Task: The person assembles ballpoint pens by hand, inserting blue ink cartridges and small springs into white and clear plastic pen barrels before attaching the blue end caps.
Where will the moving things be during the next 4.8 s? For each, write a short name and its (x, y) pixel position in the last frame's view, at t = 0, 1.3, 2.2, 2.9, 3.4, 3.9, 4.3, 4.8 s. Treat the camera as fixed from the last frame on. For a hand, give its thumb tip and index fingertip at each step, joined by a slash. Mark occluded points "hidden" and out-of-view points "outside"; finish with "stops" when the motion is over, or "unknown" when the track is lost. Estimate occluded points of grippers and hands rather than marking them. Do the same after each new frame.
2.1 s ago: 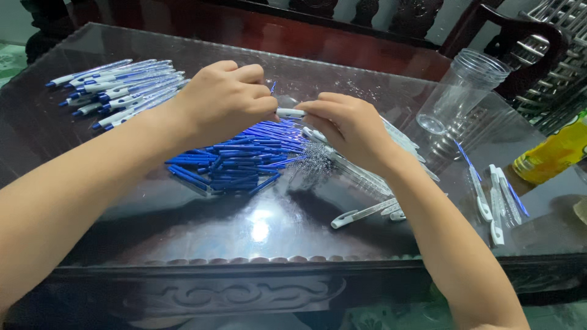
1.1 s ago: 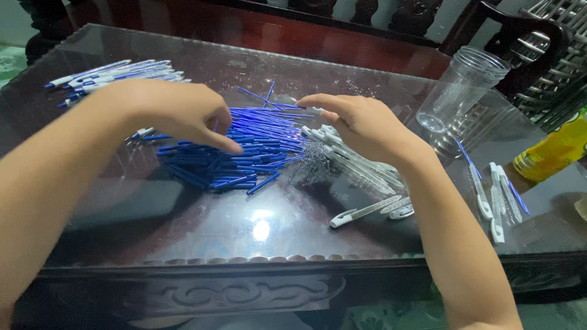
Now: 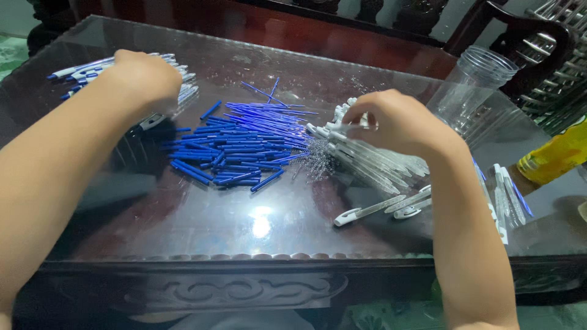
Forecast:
white and clear pen barrel: hidden (302, 101) (327, 107) (349, 117) (374, 112) (369, 105) hidden hidden
white and clear pen barrel: hidden hidden hidden hidden hidden (186, 85) (301, 102) (294, 113)
blue pen end cap: hidden (282, 97) hidden (290, 181) stops
blue ink cartridge: hidden hidden (293, 99) (260, 90) hidden hidden hidden hidden
left hand: (166, 100)/(161, 97) (265, 85)/(263, 90) (234, 114)/(217, 136) (220, 83)/(233, 82) (156, 101)/(153, 94) (168, 87)/(172, 84) (274, 77)/(271, 102) (272, 108)/(258, 111)
right hand: (352, 134)/(349, 128) (313, 105)/(301, 98) (329, 111)/(302, 95) (344, 120)/(320, 119) (366, 120)/(356, 114) (350, 106)/(349, 87) (300, 115)/(291, 81) (301, 118)/(290, 108)

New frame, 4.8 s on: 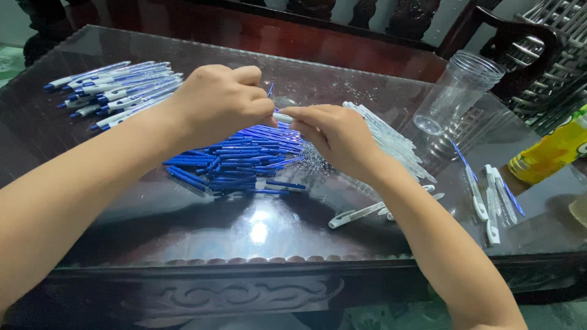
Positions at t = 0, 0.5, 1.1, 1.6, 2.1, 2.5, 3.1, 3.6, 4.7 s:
white and clear pen barrel: (288, 118) (307, 114) (328, 109) (313, 121) (337, 135) (347, 137) (361, 111) hidden hidden
blue ink cartridge: hidden hidden (299, 100) (273, 112) hidden hidden hidden hidden hidden
left hand: (267, 114)/(253, 117) (233, 113)/(212, 129) (234, 115)/(220, 125) (265, 125)/(261, 107) (239, 102)/(234, 104) (188, 91)/(181, 88) (148, 104)/(152, 103) (268, 107)/(266, 118) (254, 116)/(228, 129)
right hand: (295, 123)/(284, 113) (308, 122)/(282, 103) (324, 116)/(305, 101) (309, 128)/(288, 115) (332, 143)/(311, 139) (346, 147)/(332, 140) (354, 118)/(352, 110) (288, 127)/(290, 68) (308, 126)/(276, 113)

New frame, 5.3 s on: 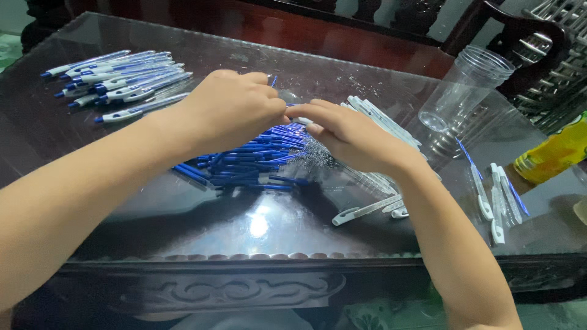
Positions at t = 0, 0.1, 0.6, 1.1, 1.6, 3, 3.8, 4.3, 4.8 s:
white and clear pen barrel: (306, 121) (317, 120) (352, 127) (364, 113) (366, 108) hidden hidden hidden hidden
white and clear pen barrel: hidden hidden hidden hidden (171, 103) hidden (337, 105) (330, 113) (343, 133)
blue ink cartridge: hidden hidden hidden hidden hidden hidden (295, 96) (281, 100) hidden
left hand: (278, 119)/(265, 114) (273, 115)/(260, 109) (211, 87)/(210, 86) (154, 105)/(151, 102) (141, 106)/(146, 98) (263, 107)/(243, 128) (226, 107)/(200, 122) (277, 116)/(267, 97) (246, 95)/(233, 91)
right hand: (313, 123)/(284, 111) (318, 125)/(293, 113) (348, 136)/(333, 130) (358, 121)/(348, 110) (352, 115)/(345, 97) (317, 121)/(284, 103) (344, 108)/(315, 103) (338, 114)/(308, 107) (354, 133)/(323, 129)

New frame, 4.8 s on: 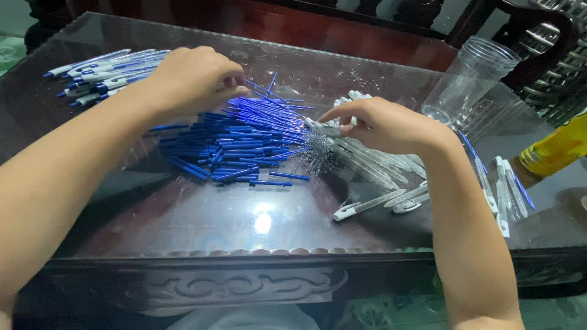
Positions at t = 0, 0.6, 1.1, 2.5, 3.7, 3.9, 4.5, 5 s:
white and clear pen barrel: (341, 128) (374, 106) (375, 103) hidden hidden hidden hidden hidden
white and clear pen barrel: hidden hidden hidden (323, 105) (318, 107) (320, 103) (338, 95) (345, 97)
blue pen end cap: hidden hidden hidden hidden hidden (271, 94) (269, 82) hidden
left hand: (244, 92)/(231, 88) (150, 91)/(152, 90) (141, 86)/(141, 83) (293, 101)/(275, 103) (290, 105)/(276, 113) (293, 100)/(274, 121) (254, 76)/(240, 103) (247, 129)/(226, 120)
right hand: (352, 128)/(321, 124) (367, 112)/(359, 107) (361, 112)/(361, 99) (311, 115)/(303, 101) (308, 118)/(303, 102) (307, 114)/(299, 91) (337, 99)/(310, 85) (342, 100)/(315, 85)

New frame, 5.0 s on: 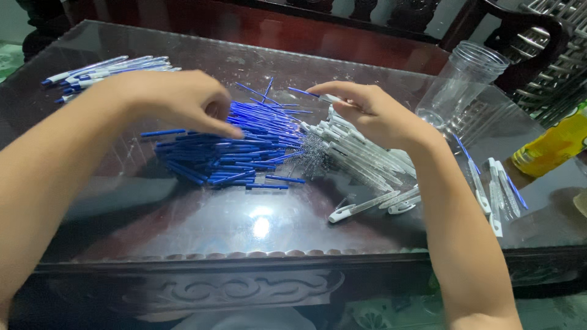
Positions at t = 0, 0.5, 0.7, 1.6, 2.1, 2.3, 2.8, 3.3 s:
white and clear pen barrel: (339, 101) (349, 120) (346, 129) (364, 103) hidden hidden hidden hidden
white and clear pen barrel: hidden hidden hidden hidden (164, 90) (180, 61) (296, 105) (293, 106)
blue ink cartridge: (303, 92) (262, 96) hidden hidden hidden hidden hidden hidden
left hand: (244, 134)/(223, 125) (225, 94)/(236, 93) (234, 101)/(229, 95) (143, 101)/(139, 92) (141, 98)/(141, 94) (156, 66)/(163, 69) (273, 95)/(276, 101) (288, 118)/(273, 127)
right hand: (336, 104)/(309, 89) (346, 125)/(322, 124) (343, 137)/(319, 134) (351, 112)/(347, 97) (350, 93)/(346, 80) (335, 86)/(335, 55) (302, 106)/(307, 113) (300, 120)/(285, 106)

